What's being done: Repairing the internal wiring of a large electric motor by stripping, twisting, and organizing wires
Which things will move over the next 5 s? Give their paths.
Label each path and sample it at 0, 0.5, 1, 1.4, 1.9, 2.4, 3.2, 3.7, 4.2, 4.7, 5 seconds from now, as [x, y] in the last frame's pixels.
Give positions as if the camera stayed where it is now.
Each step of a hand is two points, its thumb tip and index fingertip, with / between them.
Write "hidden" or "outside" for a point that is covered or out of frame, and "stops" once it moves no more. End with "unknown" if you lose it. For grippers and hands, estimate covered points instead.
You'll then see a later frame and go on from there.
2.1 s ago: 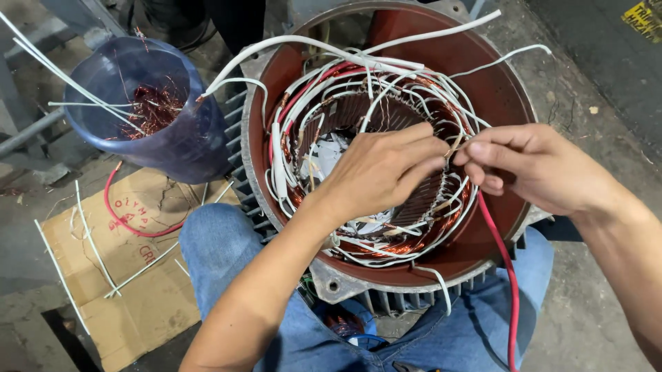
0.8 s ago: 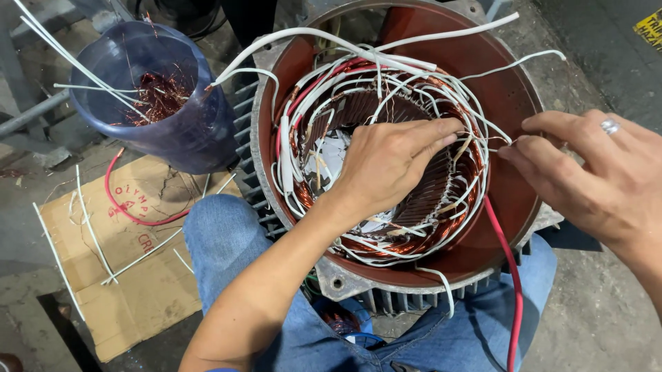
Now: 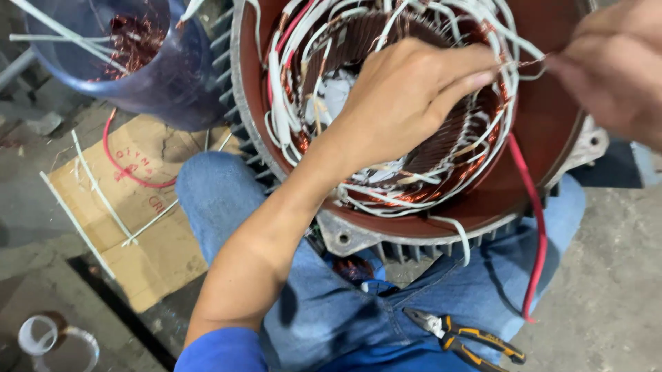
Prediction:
twisted copper wire strands: [522, 63] [500, 83] [508, 56] [508, 67] [484, 58] [481, 56] [475, 43] [445, 37] [435, 84] [432, 75] [434, 70]
left hand: [484, 74]/[498, 70] [484, 88]/[502, 71] [482, 84]/[494, 70] [484, 85]/[498, 63] [461, 78]/[459, 70] [463, 64]/[466, 61] [463, 55]/[476, 41] [409, 49]/[413, 45] [398, 85]/[402, 85] [395, 76]/[398, 86] [398, 74]/[402, 84]
right hand: [549, 62]/[569, 62] [508, 88]/[543, 87] [522, 72]/[519, 47] [552, 60]/[525, 57] [508, 65]/[503, 53] [517, 53]/[495, 44] [503, 31]/[480, 37] [519, 23]/[479, 21] [465, 31]/[446, 33] [443, 19]/outside [433, 19]/[429, 3]

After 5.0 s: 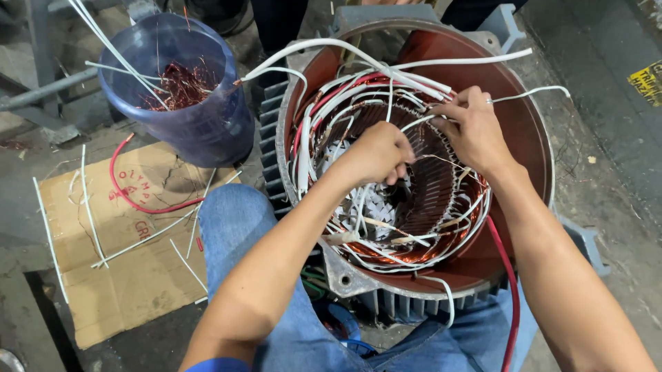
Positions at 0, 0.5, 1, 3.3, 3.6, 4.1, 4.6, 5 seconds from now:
twisted copper wire strands: [434, 158] [436, 167] [442, 188] [489, 197] [473, 207] [482, 197] [488, 200] [481, 183]
left hand: [406, 156]/[408, 164] [415, 161]/[422, 161] [416, 181]/[423, 189] [474, 207]/[458, 215] [478, 198]/[479, 208] [471, 194]/[482, 203] [464, 209]/[474, 223] [475, 197]/[468, 221]
right hand: [435, 122]/[433, 110] [450, 116]/[447, 95] [483, 141]/[478, 124] [521, 180]/[527, 182] [506, 192]/[523, 180] [493, 194]/[489, 196] [502, 198]/[505, 196] [500, 178]/[497, 146]

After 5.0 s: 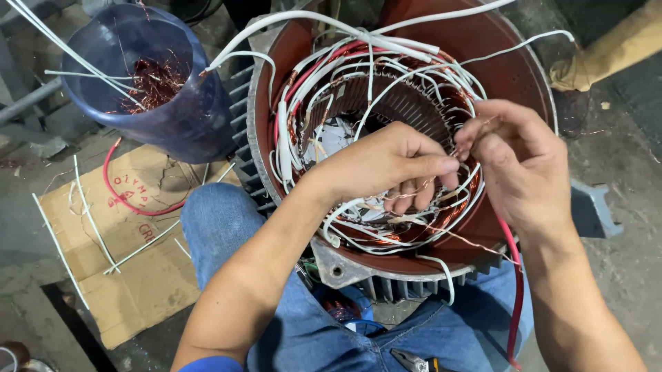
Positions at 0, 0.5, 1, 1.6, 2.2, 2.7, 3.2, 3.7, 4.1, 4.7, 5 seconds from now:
twisted copper wire strands: [463, 151] [468, 145] [459, 136] [433, 141] [440, 149] [442, 164] [432, 152] [445, 158] [442, 160] [432, 189] [434, 175]
left hand: [456, 168]/[452, 195] [435, 124]/[445, 150] [415, 144]/[416, 153] [414, 134]/[421, 118] [412, 177]/[427, 175] [431, 191]/[443, 199] [409, 177]/[429, 168] [418, 182]/[439, 182] [417, 185]/[433, 184] [420, 198]/[421, 198] [420, 190]/[430, 191]
right hand: [484, 143]/[479, 107] [527, 111]/[516, 110] [550, 87]/[550, 85] [449, 162]/[437, 152] [456, 129]/[438, 125] [451, 107]/[438, 123] [443, 154]/[439, 120] [450, 159]/[461, 144] [465, 171]/[455, 159] [467, 180]/[434, 189] [450, 170]/[441, 167]

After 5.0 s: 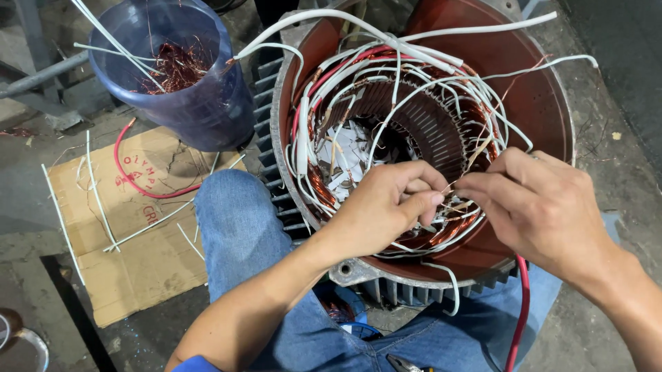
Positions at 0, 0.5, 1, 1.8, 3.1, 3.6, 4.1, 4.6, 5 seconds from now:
twisted copper wire strands: [455, 186] [455, 194] [464, 209] [491, 202] [454, 184] [462, 175] [459, 186] [473, 191] [475, 190]
left hand: [440, 199]/[450, 201] [449, 208]/[454, 207] [452, 216]/[456, 223] [453, 217]/[455, 212] [430, 191]/[452, 191] [441, 184]/[456, 173] [450, 195]/[455, 198] [461, 198]/[464, 198] [462, 203]/[472, 185]
right hand: [471, 184]/[463, 179] [479, 197]/[457, 183] [493, 213]/[476, 195] [495, 230]/[478, 221] [500, 172]/[462, 150] [504, 175]/[478, 160] [493, 174]/[474, 172] [499, 173]/[483, 176] [510, 193]/[485, 173]

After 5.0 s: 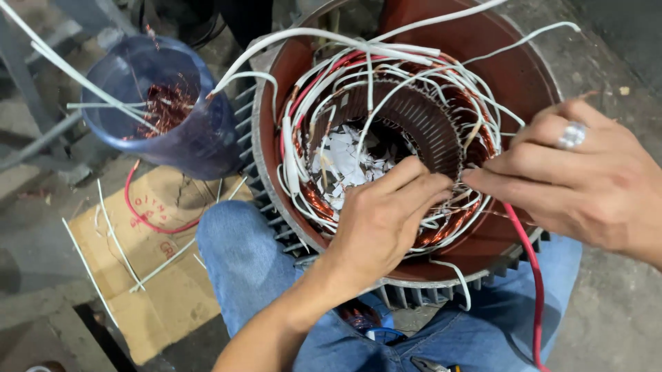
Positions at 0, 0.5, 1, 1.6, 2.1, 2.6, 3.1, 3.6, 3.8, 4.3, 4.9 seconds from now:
twisted copper wire strands: [459, 184] [469, 159] [499, 162] [582, 156] [543, 184] [526, 205] [534, 199] [520, 216] [533, 206] [531, 226] [533, 211]
left hand: [450, 199]/[455, 180] [429, 183]/[435, 168] [430, 191]/[439, 178] [568, 210]/[580, 153] [529, 197]/[532, 189] [487, 212]/[516, 207] [497, 208]/[517, 201] [506, 220]/[516, 213] [505, 224]/[532, 205] [502, 234]/[509, 231] [525, 218]/[521, 218]
right hand: [495, 182]/[467, 165] [600, 123]/[615, 81] [575, 111]/[576, 116] [604, 148]/[605, 148] [563, 206]/[549, 179] [582, 218]/[539, 198] [550, 200]/[587, 179] [530, 224]/[534, 208] [546, 197]/[550, 191] [574, 231]/[553, 218] [568, 204]/[548, 203]

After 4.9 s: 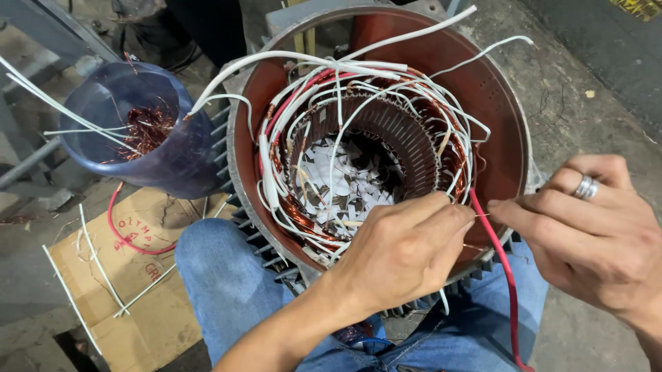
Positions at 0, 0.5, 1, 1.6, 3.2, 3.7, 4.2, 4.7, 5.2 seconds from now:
black and yellow pliers: hidden hidden hidden hidden hidden hidden hidden [553, 249] [538, 242]
twisted copper wire strands: [482, 215] [461, 215] [468, 222] [475, 166] [474, 175] [462, 167] [501, 124] [528, 166] [518, 173]
left hand: [471, 221]/[468, 222] [450, 224]/[454, 229] [454, 226]/[465, 226] [429, 203]/[435, 197] [428, 200]/[458, 171] [425, 117]/[445, 96] [448, 161]/[487, 118] [467, 219]/[503, 153] [461, 222]/[496, 159]
right hand: [509, 207]/[493, 206] [499, 237]/[471, 214] [498, 220]/[476, 211] [509, 159]/[507, 130] [515, 156]/[514, 164] unknown

